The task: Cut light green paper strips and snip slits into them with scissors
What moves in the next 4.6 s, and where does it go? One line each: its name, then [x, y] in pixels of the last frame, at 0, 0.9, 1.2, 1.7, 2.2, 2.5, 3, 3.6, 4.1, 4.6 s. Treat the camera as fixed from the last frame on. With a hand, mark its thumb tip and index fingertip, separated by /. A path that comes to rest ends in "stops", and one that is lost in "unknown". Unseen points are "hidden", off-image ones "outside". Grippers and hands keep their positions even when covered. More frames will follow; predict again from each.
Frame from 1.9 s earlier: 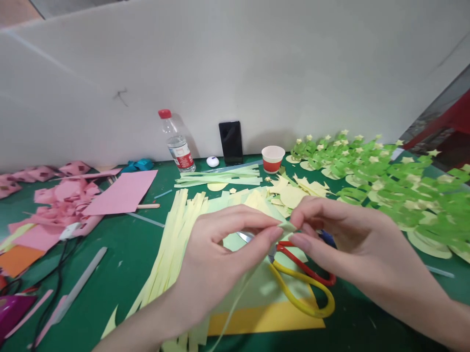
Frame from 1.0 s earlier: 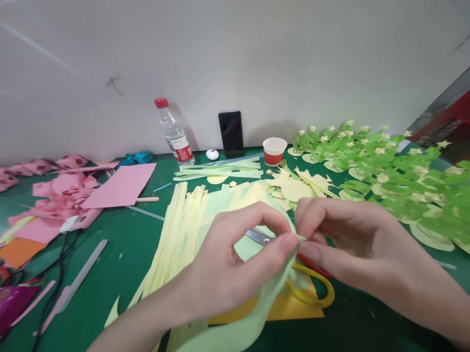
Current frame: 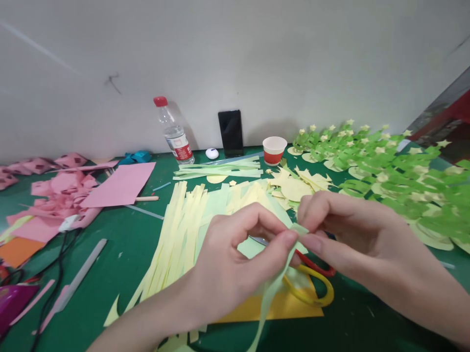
long light green paper strip: [272, 290] [264, 294] [262, 294] [255, 278] [283, 228] [286, 224] [303, 265] [292, 248] [294, 258] [291, 248]
left hand: [294, 236]/[292, 255] [299, 239]/[284, 254] [302, 238]/[289, 255] [311, 239]/[316, 260] [306, 233]/[307, 254] [300, 236]/[300, 253] [329, 288]/[307, 296] [311, 263]/[297, 286] [298, 272]/[296, 304] [298, 265]/[292, 285]
right hand: [294, 240]/[314, 254] [285, 236]/[301, 254] [291, 242]/[311, 263] [301, 223]/[321, 235] [308, 214]/[325, 228] [310, 213]/[309, 219] [307, 249]/[326, 271] [294, 250]/[293, 260] [305, 257]/[310, 268] [309, 229]/[311, 242]

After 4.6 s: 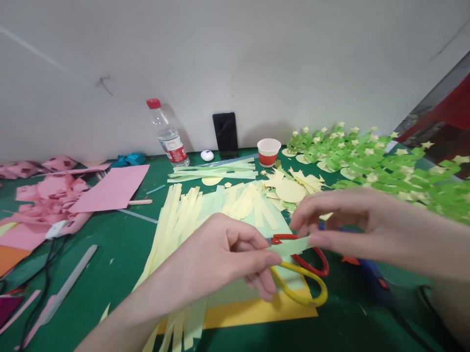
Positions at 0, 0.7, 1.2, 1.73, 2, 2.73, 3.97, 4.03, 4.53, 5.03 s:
long light green paper strip: [283, 249] [233, 302] [278, 262] [276, 263] [276, 264] [250, 291] [252, 283] [251, 284] [277, 267] [268, 261]
left hand: [290, 267]/[284, 287] [312, 286]/[302, 316] [292, 275]/[286, 325] [291, 293]/[282, 311] [299, 303]/[267, 309] [315, 299]/[279, 304] [310, 292]/[284, 306] [311, 293]/[287, 310] [307, 271]/[291, 324] [271, 254]/[258, 272]
right hand: [300, 230]/[302, 243] [298, 256]/[333, 285] [362, 220]/[413, 240] [376, 214]/[419, 237] [369, 212]/[415, 236] [291, 284]/[323, 296] [283, 266]/[293, 292] [283, 270]/[300, 298] [330, 250]/[370, 273] [295, 254]/[288, 270]

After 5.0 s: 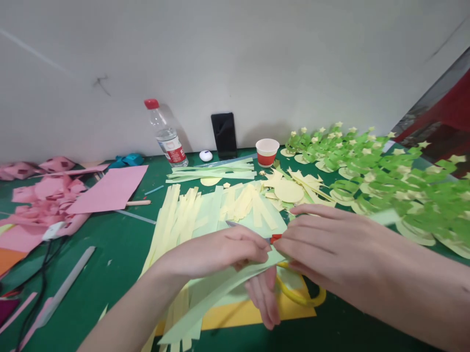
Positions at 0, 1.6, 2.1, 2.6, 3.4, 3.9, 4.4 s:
long light green paper strip: [266, 262] [296, 227] [305, 217] [338, 229] [319, 233] [328, 234] [327, 231]
left hand: [269, 255]/[256, 273] [268, 247]/[249, 281] [249, 253]/[228, 291] [244, 218]/[229, 263] [275, 235]/[277, 238] [258, 230]/[257, 234] [278, 234]/[281, 238]

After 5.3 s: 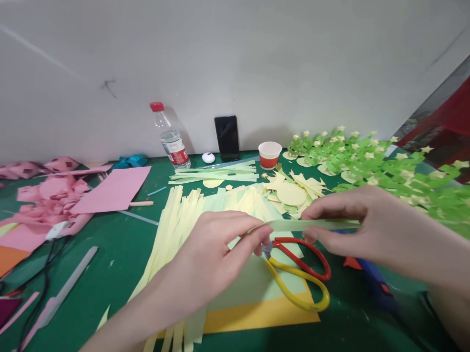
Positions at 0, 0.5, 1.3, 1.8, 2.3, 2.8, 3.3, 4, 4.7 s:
long light green paper strip: [308, 225] [306, 214] [300, 221] [274, 229] [260, 228] [241, 203] [270, 236] [272, 231] [279, 238]
left hand: [267, 227]/[261, 258] [256, 219]/[247, 251] [293, 253]/[274, 223] [284, 234]/[279, 256] [269, 229]/[259, 265] [234, 202]/[231, 235] [275, 237]/[263, 267] [281, 235]/[271, 263] [281, 238]/[262, 270]
right hand: [305, 230]/[306, 245] [324, 219]/[328, 233] [303, 228]/[305, 247] [287, 239]/[281, 251] [301, 232]/[300, 243] [313, 219]/[305, 216] [284, 238]/[288, 257] [281, 238]/[281, 251] [293, 251]/[295, 266]

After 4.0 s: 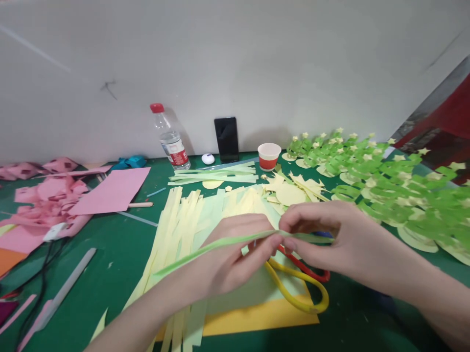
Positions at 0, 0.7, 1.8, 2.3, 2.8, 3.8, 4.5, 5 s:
long light green paper strip: [272, 233] [278, 239] [258, 219] [271, 227] [263, 219] [271, 229] [233, 207] [265, 224]
left hand: [280, 237]/[271, 264] [281, 239]/[261, 271] [255, 221]/[269, 242] [270, 229]/[281, 260] [255, 227]/[270, 261] [259, 226]/[263, 263] [215, 198]/[226, 240] [258, 217]/[262, 253]
right hand: [280, 240]/[280, 252] [292, 253]/[294, 267] [268, 240]/[280, 232] [270, 237]/[279, 244] [299, 206]/[311, 216] [279, 229]/[283, 240] [336, 160]/[342, 167] [266, 239]/[271, 247]

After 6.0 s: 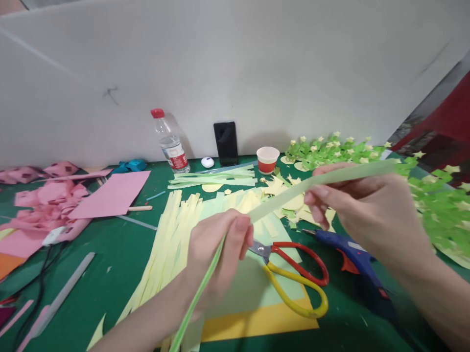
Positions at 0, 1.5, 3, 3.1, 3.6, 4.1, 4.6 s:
long light green paper strip: [250, 217] [266, 231] [281, 239] [283, 256] [277, 238] [279, 246] [277, 239]
left hand: [240, 213]/[245, 257] [272, 237]/[280, 246] [261, 229]/[259, 234] [245, 216]/[245, 220] [270, 237]/[273, 245] [254, 223]/[253, 230] [269, 238]/[266, 244]
right hand: [305, 190]/[311, 205] [274, 245]/[300, 287] [269, 251]/[286, 290] [271, 259]/[292, 303] [265, 242]/[280, 286] [271, 261]/[290, 306] [268, 248]/[279, 291]

